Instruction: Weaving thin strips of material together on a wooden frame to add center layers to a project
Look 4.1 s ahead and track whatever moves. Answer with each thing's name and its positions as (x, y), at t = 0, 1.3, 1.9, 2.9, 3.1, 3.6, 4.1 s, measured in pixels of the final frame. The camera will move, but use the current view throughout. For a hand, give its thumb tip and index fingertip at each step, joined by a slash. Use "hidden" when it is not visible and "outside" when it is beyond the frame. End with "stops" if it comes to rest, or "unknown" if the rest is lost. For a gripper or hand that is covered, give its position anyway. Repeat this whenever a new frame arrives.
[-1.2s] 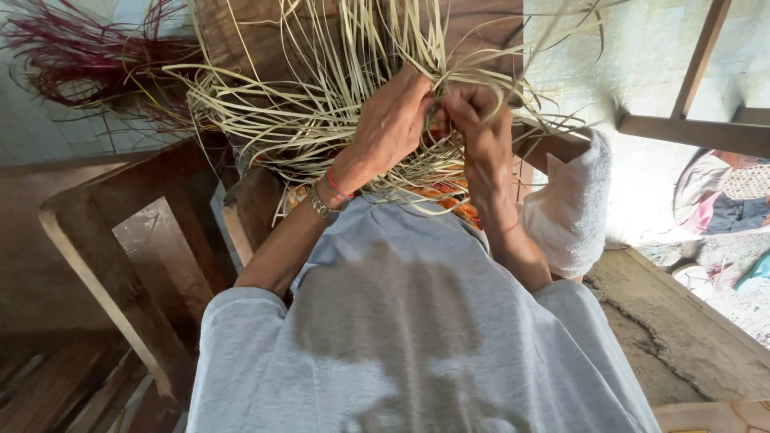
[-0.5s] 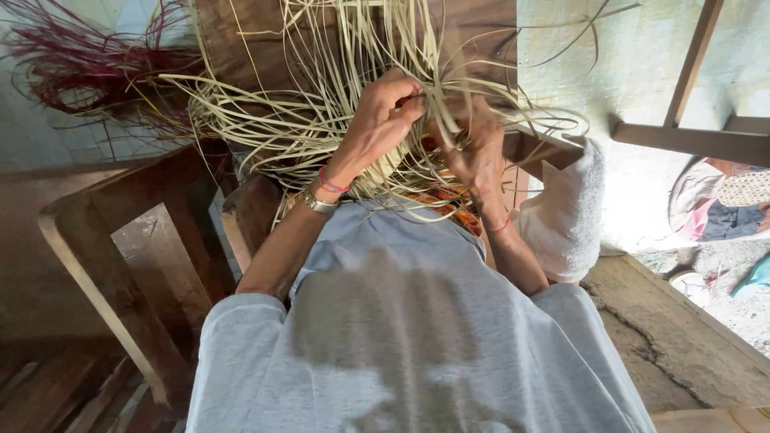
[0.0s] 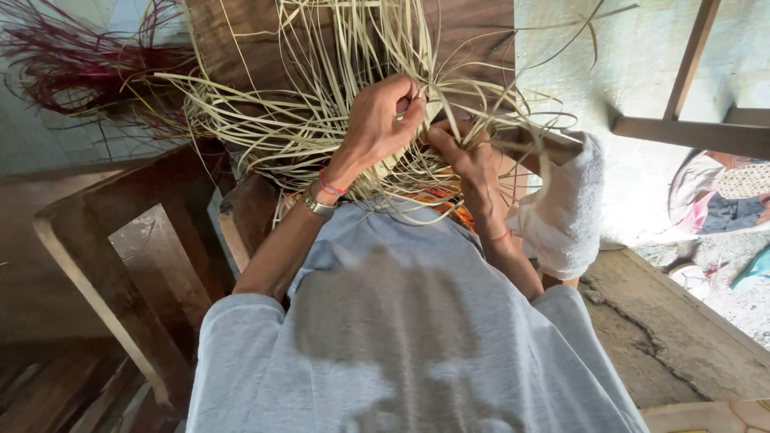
left hand: (419, 103)/(413, 112) (425, 104)/(426, 115) (429, 106)/(431, 110) (431, 100)/(422, 113) (431, 102)/(425, 112) stops
right hand: (432, 131)/(429, 138) (447, 111)/(445, 116) (564, 134)/(558, 127) (550, 284)/(533, 276) (464, 233)/(445, 205) (448, 110)/(448, 111) (441, 151)/(449, 134)

